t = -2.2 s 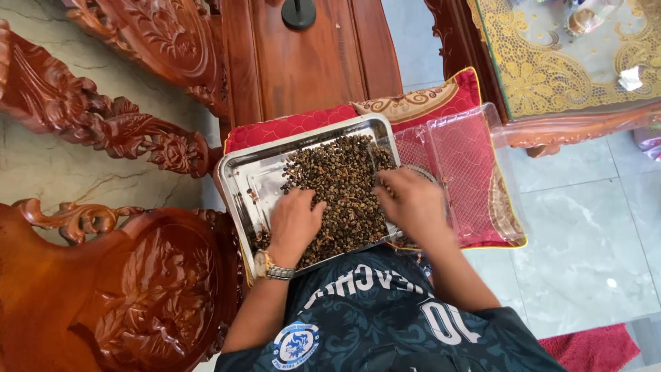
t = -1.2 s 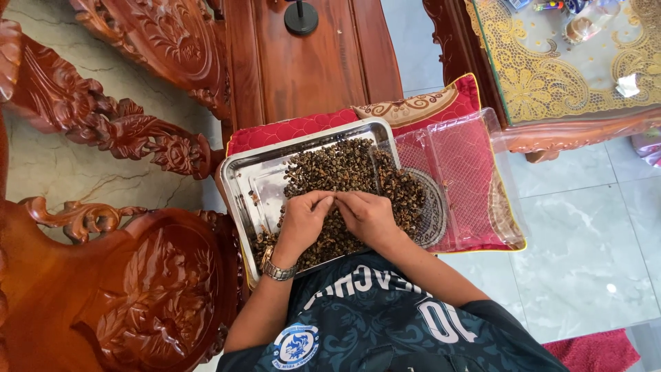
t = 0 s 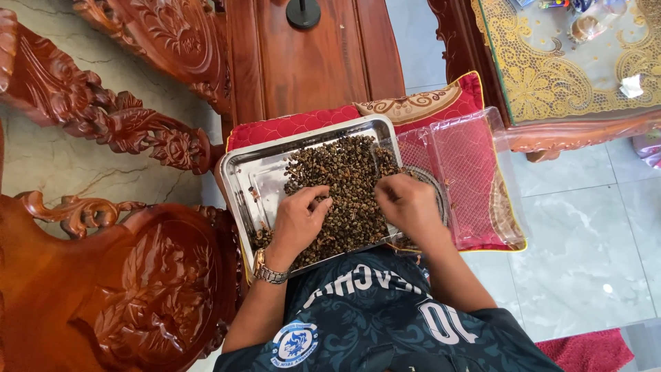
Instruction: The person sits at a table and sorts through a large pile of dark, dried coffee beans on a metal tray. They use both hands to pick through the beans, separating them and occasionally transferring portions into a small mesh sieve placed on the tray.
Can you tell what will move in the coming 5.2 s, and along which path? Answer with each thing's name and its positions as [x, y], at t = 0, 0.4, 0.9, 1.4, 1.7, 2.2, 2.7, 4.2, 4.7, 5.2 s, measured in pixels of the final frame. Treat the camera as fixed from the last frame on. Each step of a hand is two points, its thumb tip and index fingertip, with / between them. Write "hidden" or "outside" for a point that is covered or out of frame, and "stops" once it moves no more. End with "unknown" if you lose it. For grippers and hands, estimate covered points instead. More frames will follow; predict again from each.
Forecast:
pile of dark coffee beans: [340, 192] [339, 192] [338, 192] [338, 191] [339, 191] [338, 191] [337, 192] [334, 194] [331, 196] [323, 199]
left hand: [330, 199]/[330, 189] [318, 200]/[314, 193] [336, 205]/[337, 194] [329, 196]/[340, 188] [329, 195]/[338, 183] [336, 202]/[346, 181] [320, 199]/[322, 188] [324, 197]/[331, 192] [323, 185]/[321, 188] [305, 178]/[310, 176]
right hand: [377, 190]/[376, 190] [403, 180]/[408, 168] [346, 209]/[343, 196] [339, 201]/[333, 191] [339, 197]/[333, 192] [343, 199]/[337, 199] [415, 174]/[412, 172] [350, 196]/[349, 185] [339, 205]/[335, 188] [343, 201]/[333, 196]

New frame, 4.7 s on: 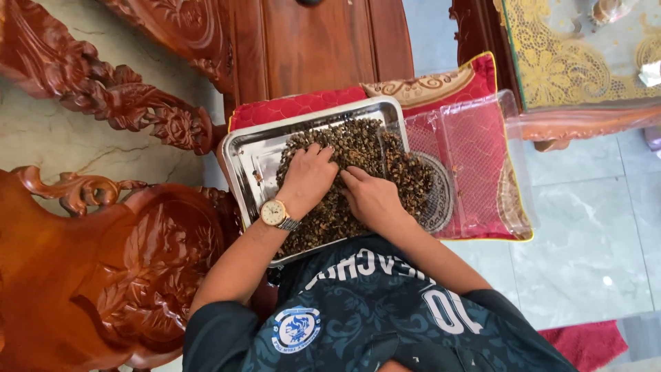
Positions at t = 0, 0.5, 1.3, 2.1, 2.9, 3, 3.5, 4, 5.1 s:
left hand: [328, 169]/[327, 172] [311, 160]/[317, 159] [326, 171]/[334, 155] [320, 183]/[316, 164] [322, 184]/[321, 185] [321, 180]/[322, 178] [333, 183]/[331, 175] [332, 189]/[329, 178] [334, 174]/[339, 176]
right hand: [345, 189]/[341, 172] [349, 186]/[339, 180] [337, 178]/[334, 168] [395, 167]/[401, 171] [335, 198]/[333, 188] [340, 194]/[340, 194] [350, 182]/[345, 182] [433, 157]/[431, 154] [342, 190]/[338, 178]

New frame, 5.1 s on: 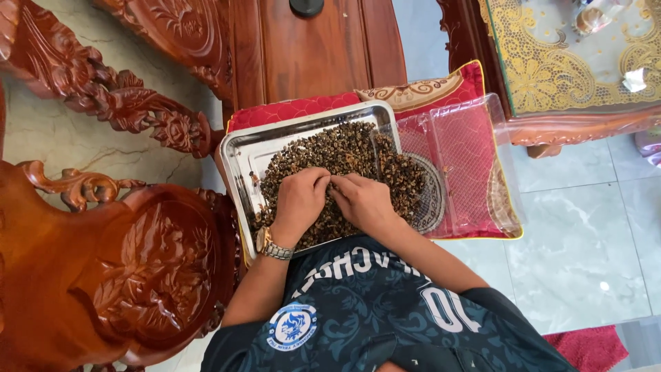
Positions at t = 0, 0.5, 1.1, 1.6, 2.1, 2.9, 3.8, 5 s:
left hand: [327, 174]/[331, 176] [311, 175]/[310, 173] [323, 180]/[325, 171] [317, 153]/[322, 149] [298, 137]/[332, 139] [324, 193]/[322, 184] [300, 180]/[307, 175] [326, 176]/[326, 165]
right hand: [335, 190]/[330, 178] [339, 186]/[338, 176] [336, 181]/[333, 180] [341, 161]/[342, 139] [343, 156]/[343, 142] [423, 168]/[431, 152] [338, 184]/[336, 183] [349, 164]/[347, 160]

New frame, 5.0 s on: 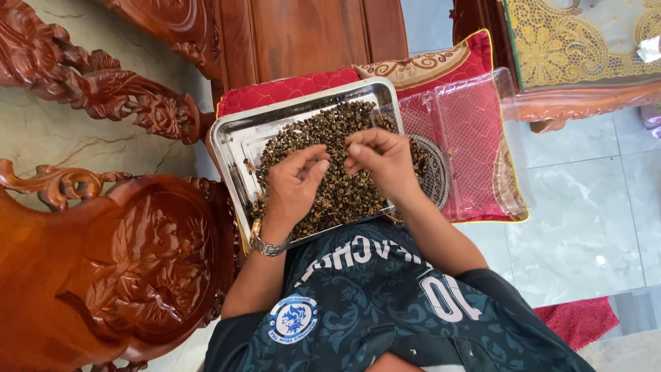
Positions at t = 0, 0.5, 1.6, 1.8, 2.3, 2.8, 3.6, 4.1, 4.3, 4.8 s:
left hand: [327, 161]/[326, 148] [325, 164]/[322, 151] [324, 153]/[325, 144] [297, 126]/[326, 124] [305, 126]/[342, 125] [341, 158]/[332, 137] [324, 157]/[327, 147] [302, 109]/[337, 124] [309, 113]/[341, 125] [336, 138]/[338, 111]
right hand: [350, 147]/[348, 142] [352, 150]/[344, 148] [339, 158]/[337, 139] [352, 147]/[349, 131] [344, 149]/[337, 143] [372, 157]/[372, 153] [356, 157]/[353, 145] [352, 130]/[349, 118] [344, 132]/[344, 126] [357, 141]/[352, 137]

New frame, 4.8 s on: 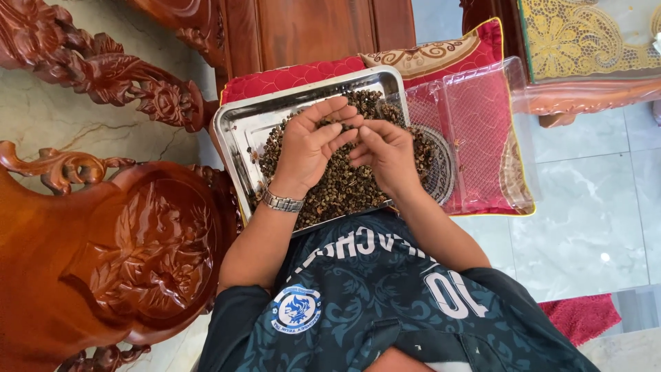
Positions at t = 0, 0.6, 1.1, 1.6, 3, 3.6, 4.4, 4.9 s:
pile of dark coffee beans: [333, 162] [333, 162] [333, 162] [333, 162] [336, 150] [336, 149] [335, 146] [339, 140]
left hand: [341, 126]/[343, 99] [331, 129]/[348, 97] [320, 131]/[329, 111] [285, 100]/[337, 91] [331, 169]/[330, 163] [317, 163]/[317, 162] [321, 158]/[329, 152] [333, 146]/[332, 138]
right hand: [362, 130]/[357, 126] [368, 129]/[356, 126] [366, 137]/[351, 133] [329, 138]/[331, 120] [352, 167]/[352, 156] [348, 158]/[347, 161] [339, 168]/[338, 153] [335, 153]/[331, 140]

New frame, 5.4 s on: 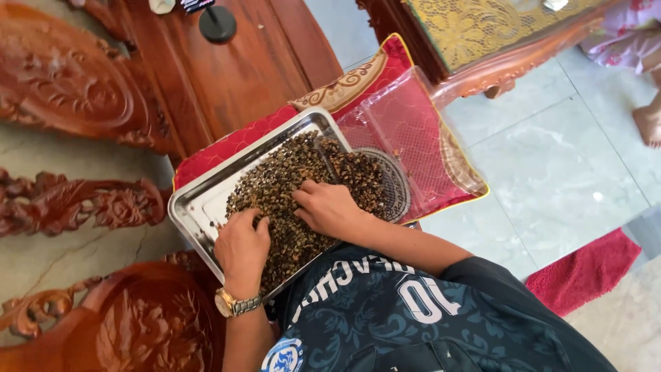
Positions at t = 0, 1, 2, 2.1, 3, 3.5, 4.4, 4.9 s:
left hand: [265, 219]/[258, 211] [277, 203]/[281, 198] [282, 212]/[281, 203] [274, 210]/[274, 203] [275, 203]/[269, 194] [281, 207]/[278, 202] [291, 220]/[291, 215] [282, 208]/[286, 207]
right hand: [296, 212]/[298, 201] [292, 205]/[282, 196] [297, 209]/[289, 203] [299, 211]/[293, 208] [296, 206]/[289, 188] [299, 210]/[294, 197] [307, 211]/[305, 211] [300, 212]/[296, 203]

